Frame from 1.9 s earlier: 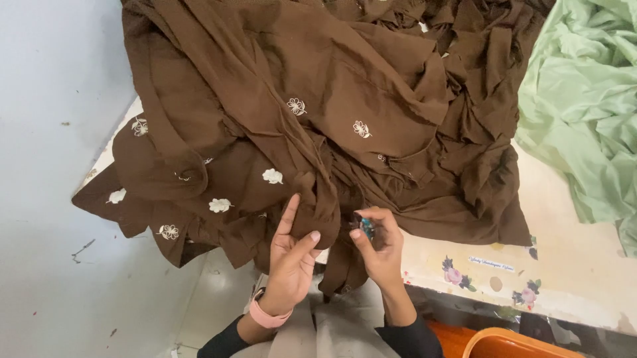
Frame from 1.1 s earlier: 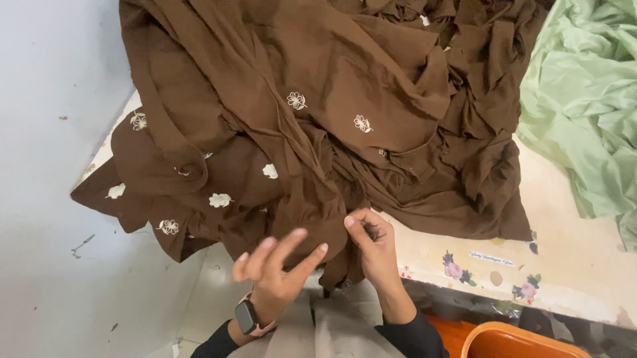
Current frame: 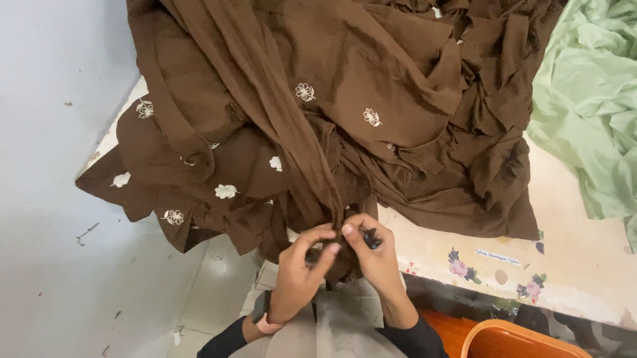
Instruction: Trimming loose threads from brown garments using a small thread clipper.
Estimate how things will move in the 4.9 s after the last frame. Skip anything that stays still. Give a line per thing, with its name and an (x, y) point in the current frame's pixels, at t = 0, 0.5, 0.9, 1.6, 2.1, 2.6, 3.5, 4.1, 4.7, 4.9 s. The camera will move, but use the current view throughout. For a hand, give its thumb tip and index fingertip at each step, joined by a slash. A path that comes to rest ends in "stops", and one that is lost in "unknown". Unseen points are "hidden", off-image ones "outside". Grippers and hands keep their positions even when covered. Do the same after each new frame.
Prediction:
teal and black thread clipper: (371, 239) (405, 234) (371, 238) (364, 234) (414, 258) (382, 276) (382, 281) (349, 238) (363, 286) (364, 244)
left hand: (335, 248)/(333, 234) (320, 235)/(322, 232) (334, 240)/(339, 234) (334, 246)/(344, 232) (326, 243)/(330, 247) (330, 249)/(318, 198) (306, 229)/(285, 182) (315, 234)/(305, 193) (309, 223)/(308, 221) (310, 226)/(310, 212)
right hand: (344, 224)/(343, 236) (388, 232)/(400, 221) (365, 239)/(367, 233) (368, 234)/(367, 233) (386, 239)/(380, 248) (338, 260)/(343, 241) (348, 276)/(348, 274) (349, 236)/(344, 237) (336, 269)/(332, 281) (348, 250)/(355, 231)

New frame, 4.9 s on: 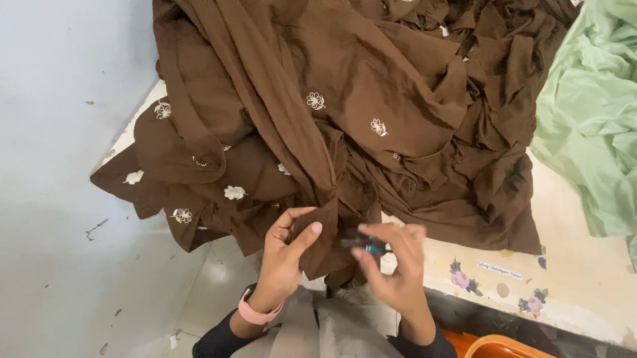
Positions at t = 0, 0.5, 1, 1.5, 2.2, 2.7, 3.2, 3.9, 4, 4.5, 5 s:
teal and black thread clipper: (368, 245) (363, 238) (357, 260) (379, 270) (362, 242) (380, 245) (364, 263) (373, 266) (369, 267) (406, 264) (368, 261)
left hand: (317, 225)/(317, 213) (327, 231)/(327, 212) (337, 243)/(337, 227) (314, 223)/(311, 211) (332, 239)/(332, 225) (335, 256)/(325, 259) (334, 265)/(330, 265) (332, 272)/(329, 279) (331, 269)/(327, 278) (327, 261)/(320, 269) (331, 263)/(331, 271)
right hand: (353, 250)/(360, 232) (362, 236)/(360, 234) (365, 239)/(352, 238) (345, 277)/(351, 262) (360, 237)/(359, 239) (366, 247)/(380, 225) (345, 265)/(354, 250) (339, 262)/(342, 254) (335, 261)/(338, 263) (376, 256)/(379, 262) (349, 265)/(355, 255)

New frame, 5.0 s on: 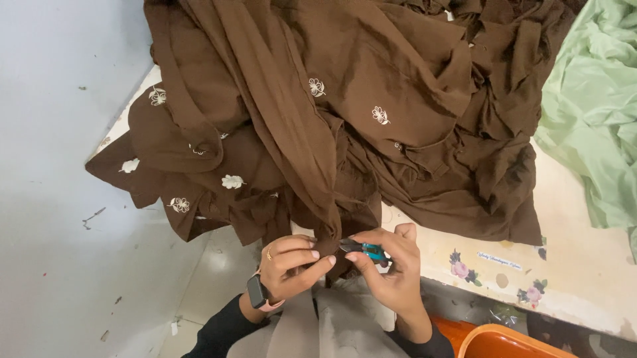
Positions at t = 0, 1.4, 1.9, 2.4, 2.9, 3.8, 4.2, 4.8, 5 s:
teal and black thread clipper: (367, 251) (346, 282) (353, 301) (396, 283) (392, 271) (362, 250) (368, 249) (360, 246) (356, 249)
brown garment with white embroidered flowers: (300, 114) (295, 120) (290, 126) (294, 122) stops
left hand: (330, 252)/(330, 261) (278, 224)/(280, 228) (255, 240)/(260, 220) (248, 243)/(257, 220) (240, 237)/(267, 209) (328, 256)/(328, 237) (318, 245)/(317, 227) (316, 245)/(320, 234) (312, 248)/(313, 252)
right hand: (348, 254)/(354, 244) (336, 256)/(324, 258) (324, 279)/(336, 261) (379, 266)/(375, 272) (378, 258)/(370, 257) (338, 240)/(345, 254) (353, 247)/(361, 234) (345, 245)/(350, 235) (343, 249)/(349, 243)

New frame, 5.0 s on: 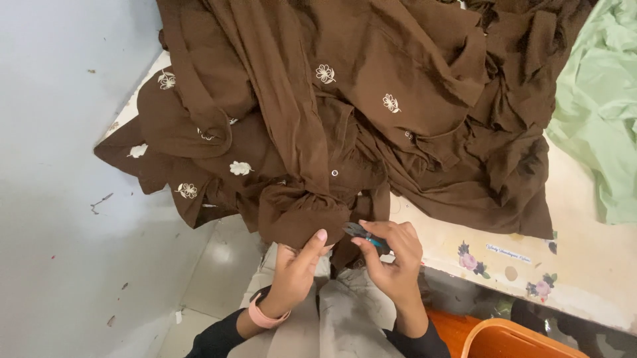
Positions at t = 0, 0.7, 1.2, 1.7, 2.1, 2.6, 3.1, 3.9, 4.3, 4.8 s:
teal and black thread clipper: (367, 237) (395, 239) (387, 248) (372, 254) (356, 263) (369, 269) (375, 269) (372, 264) (375, 236) (365, 240)
left hand: (322, 233)/(323, 238) (324, 222)/(328, 218) (344, 233)/(335, 216) (320, 225)/(318, 201) (335, 238)/(334, 222) (334, 238)/(333, 244) (329, 229)/(326, 234) (337, 253)/(339, 243) (269, 228)/(269, 207) (312, 256)/(292, 258)
right hand: (354, 236)/(360, 230) (371, 230)/(377, 230) (372, 232)/(364, 237) (358, 229)/(356, 235) (366, 243)/(349, 234) (341, 240)/(344, 231) (349, 248)/(347, 247) (353, 249)/(348, 251) (355, 229)/(347, 220) (330, 236)/(337, 234)

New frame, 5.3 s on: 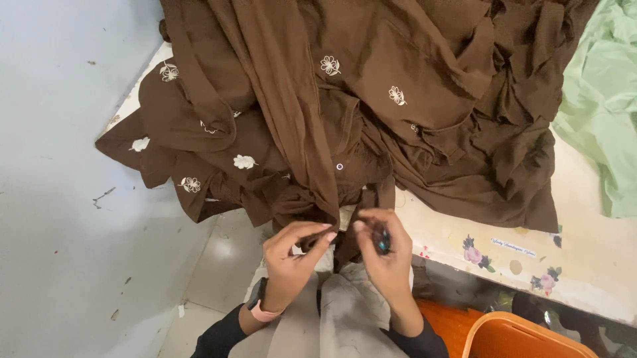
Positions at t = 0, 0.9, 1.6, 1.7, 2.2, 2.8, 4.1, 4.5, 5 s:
teal and black thread clipper: (381, 241) (357, 241) (359, 242) (358, 242) (358, 244) (363, 247) (364, 243) (356, 246) (395, 240)
left hand: (333, 236)/(328, 228) (335, 239)/(335, 226) (334, 243)/(335, 231) (336, 242)/(336, 230) (336, 244)/(334, 234) (335, 243)/(336, 234) (315, 238)/(322, 210) (316, 235)/(319, 202) (329, 220)/(326, 187)
right hand: (359, 225)/(359, 216) (345, 236)/(350, 227) (346, 236)/(349, 232) (346, 235)/(349, 231) (347, 241)/(348, 233) (348, 241)/(349, 237) (348, 241)/(362, 228) (343, 240)/(354, 239) (368, 231)/(369, 226)

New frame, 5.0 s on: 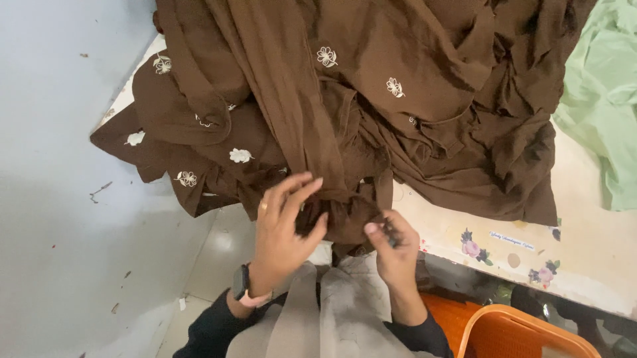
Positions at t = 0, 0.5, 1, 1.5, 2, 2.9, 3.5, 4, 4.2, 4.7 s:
teal and black thread clipper: (391, 233) (413, 209) (395, 243) (393, 235) (364, 217) (364, 219) (380, 223) (380, 226) (384, 229) hidden
brown garment with white embroidered flowers: (305, 87) (288, 89) stops
left hand: (324, 213)/(320, 179) (335, 232)/(354, 219) (348, 231)/(365, 194) (341, 225)/(346, 174) (338, 233)/(343, 184) (334, 228)/(342, 190) (335, 226)/(350, 207) (338, 231)/(350, 196) (340, 231)/(346, 194) (306, 226)/(318, 181)
right hand: (364, 224)/(365, 219) (403, 193)/(401, 192) (370, 223)/(381, 211) (371, 229)/(382, 218) (383, 216)/(371, 207) (377, 220)/(374, 212) (384, 218)/(380, 218) (376, 223)/(376, 221) (373, 227)/(376, 224) (384, 203)/(369, 183)

